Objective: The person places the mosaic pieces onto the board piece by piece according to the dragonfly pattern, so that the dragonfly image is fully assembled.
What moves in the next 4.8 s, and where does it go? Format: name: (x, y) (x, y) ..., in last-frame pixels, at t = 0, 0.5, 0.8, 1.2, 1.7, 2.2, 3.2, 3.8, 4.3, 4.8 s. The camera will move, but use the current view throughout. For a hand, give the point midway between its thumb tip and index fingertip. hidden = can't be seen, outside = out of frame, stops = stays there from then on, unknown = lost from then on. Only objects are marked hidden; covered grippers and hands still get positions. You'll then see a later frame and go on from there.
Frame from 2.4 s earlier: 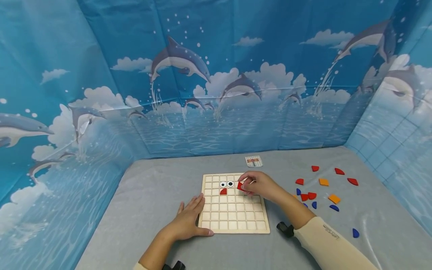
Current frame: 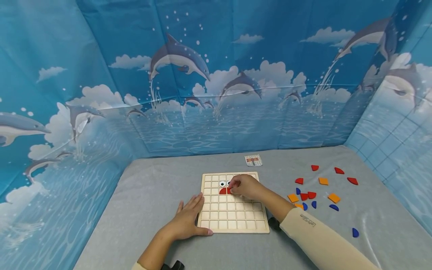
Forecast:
red quarter-circle piece: (300, 181) (300, 181) (300, 181) (300, 181) (300, 181) (300, 181) (298, 181) (297, 173) (288, 175) (274, 181)
right hand: (237, 190) (248, 176) (267, 167) (293, 165) (307, 174) (309, 178) (307, 182) (304, 173) (294, 172) (279, 177)

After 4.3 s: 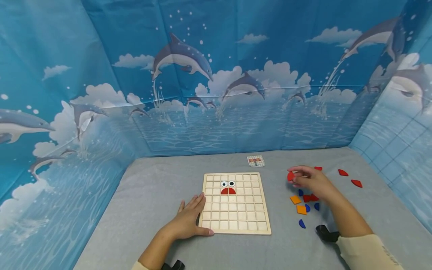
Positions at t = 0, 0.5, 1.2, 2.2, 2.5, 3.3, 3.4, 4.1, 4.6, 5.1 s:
red quarter-circle piece: (291, 176) (277, 182) (244, 191) (225, 198) stops
right hand: (296, 173) (281, 179) (251, 191) (234, 197) (232, 197) (232, 198) (232, 198) (235, 182) (255, 172) (285, 178)

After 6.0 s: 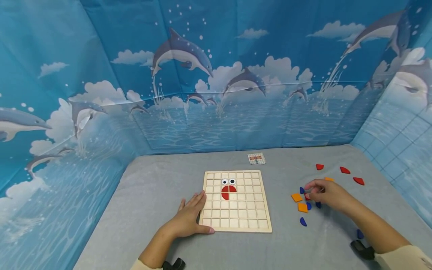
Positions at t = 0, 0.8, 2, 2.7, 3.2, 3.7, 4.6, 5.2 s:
red quarter-circle piece: (307, 196) (309, 195) (294, 185) (264, 192) (247, 193) (235, 195) stops
right hand: (312, 193) (314, 198) (300, 186) (270, 189) (253, 191) (246, 192) (241, 195) (240, 196)

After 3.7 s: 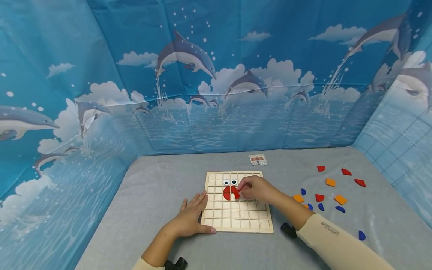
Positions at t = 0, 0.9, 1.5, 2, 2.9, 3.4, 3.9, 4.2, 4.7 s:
right hand: (247, 193) (243, 196) (242, 196) (247, 186) (289, 175) (301, 189) (305, 197) stops

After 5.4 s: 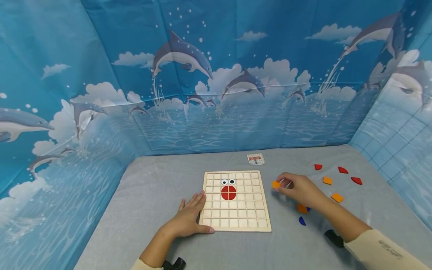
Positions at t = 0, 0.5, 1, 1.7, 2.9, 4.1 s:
orange square piece: (276, 184) (260, 183) (247, 187) (241, 188) stops
right hand: (283, 187) (267, 185) (256, 188) (249, 190) (259, 175) (302, 197)

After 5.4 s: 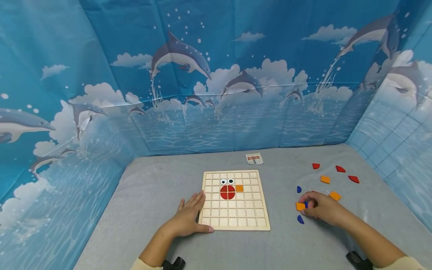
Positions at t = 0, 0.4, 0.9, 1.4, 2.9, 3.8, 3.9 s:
orange square piece: (300, 206) (295, 202) (276, 194) (257, 191) (240, 194) stops
right hand: (307, 208) (300, 203) (282, 197) (265, 193) (248, 196) (256, 181) (259, 179)

